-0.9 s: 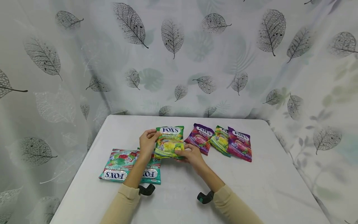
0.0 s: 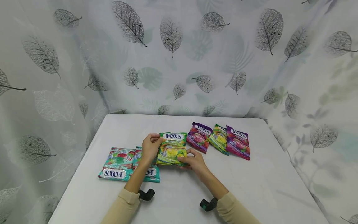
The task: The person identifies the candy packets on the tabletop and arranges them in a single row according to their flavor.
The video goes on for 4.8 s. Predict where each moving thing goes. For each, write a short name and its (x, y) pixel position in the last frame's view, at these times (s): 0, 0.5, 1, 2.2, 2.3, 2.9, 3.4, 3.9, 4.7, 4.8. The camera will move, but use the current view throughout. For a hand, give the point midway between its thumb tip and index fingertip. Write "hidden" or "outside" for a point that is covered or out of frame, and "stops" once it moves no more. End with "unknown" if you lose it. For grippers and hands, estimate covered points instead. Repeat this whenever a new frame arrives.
green and yellow Fox's candy packet: (172, 149) (173, 153) (173, 157) (172, 162) (173, 162) (175, 163) (181, 163) stops
left hand: (163, 137) (164, 141) (164, 144) (166, 151) (166, 151) (166, 152) (167, 151) (178, 146) (194, 146) (197, 146)
right hand: (182, 157) (183, 162) (183, 165) (183, 171) (183, 172) (185, 174) (195, 167) (217, 151) (225, 148) (227, 148)

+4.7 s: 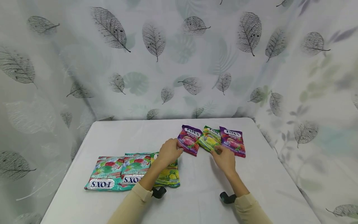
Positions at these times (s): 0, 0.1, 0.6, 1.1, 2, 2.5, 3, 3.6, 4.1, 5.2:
green and yellow Fox's candy packet: (210, 139) (210, 139) (211, 139) (212, 140) (212, 141) (212, 139) (212, 138) (210, 138) (209, 141) (206, 147)
left hand: (183, 149) (186, 149) (197, 145) (200, 141) (203, 143) (203, 140) (202, 139) (200, 140) (199, 143) (196, 152)
right hand: (215, 149) (216, 149) (219, 146) (223, 143) (223, 142) (224, 138) (224, 137) (222, 137) (222, 139) (219, 146)

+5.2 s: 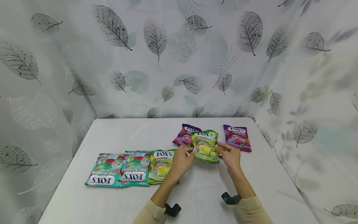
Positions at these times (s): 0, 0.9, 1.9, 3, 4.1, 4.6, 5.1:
green and yellow Fox's candy packet: (205, 146) (203, 156) (195, 163) (191, 164) stops
left hand: (196, 151) (194, 161) (187, 169) (180, 169) (174, 152) (176, 145) (178, 140)
right hand: (218, 145) (215, 154) (208, 161) (202, 163) (207, 151) (204, 146) (200, 144)

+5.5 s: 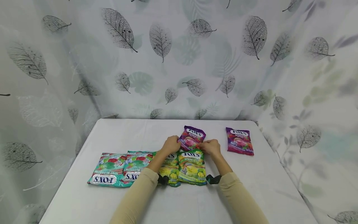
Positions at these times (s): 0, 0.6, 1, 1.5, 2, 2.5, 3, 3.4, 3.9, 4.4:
purple Fox's berries candy packet: (191, 138) (191, 137) (191, 134) (193, 131) (197, 132) (203, 136) (206, 138) (208, 140) (211, 142) (214, 144)
left hand: (182, 142) (181, 140) (181, 137) (182, 134) (187, 136) (193, 140) (197, 143) (200, 144) (202, 146) (205, 149)
right hand: (202, 145) (201, 142) (201, 137) (203, 133) (208, 135) (214, 138) (218, 140) (221, 141) (223, 143) (226, 145)

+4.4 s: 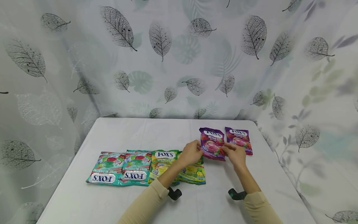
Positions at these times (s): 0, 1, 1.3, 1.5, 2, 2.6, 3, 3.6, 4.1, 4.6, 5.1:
purple Fox's berries candy packet: (213, 144) (215, 150) (215, 152) (216, 154) (216, 157) (216, 161) (217, 164) (217, 165) (217, 166) stops
left hand: (204, 149) (207, 156) (207, 158) (207, 159) (207, 163) (205, 170) (206, 173) (207, 175) (207, 173) (213, 162) (223, 156)
right hand: (225, 144) (228, 150) (228, 153) (228, 154) (228, 158) (229, 162) (230, 164) (229, 164) (230, 165) (238, 157) (246, 152)

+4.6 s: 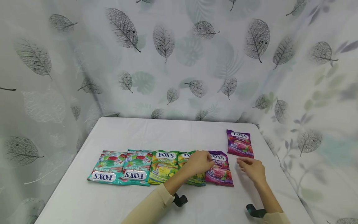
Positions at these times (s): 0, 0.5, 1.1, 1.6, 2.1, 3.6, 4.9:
left hand: (214, 164) (223, 159) (230, 153) (232, 155) (233, 152) (234, 145) (238, 149)
right hand: (239, 160) (247, 156) (252, 149) (256, 149) (255, 147) (254, 144) (258, 146)

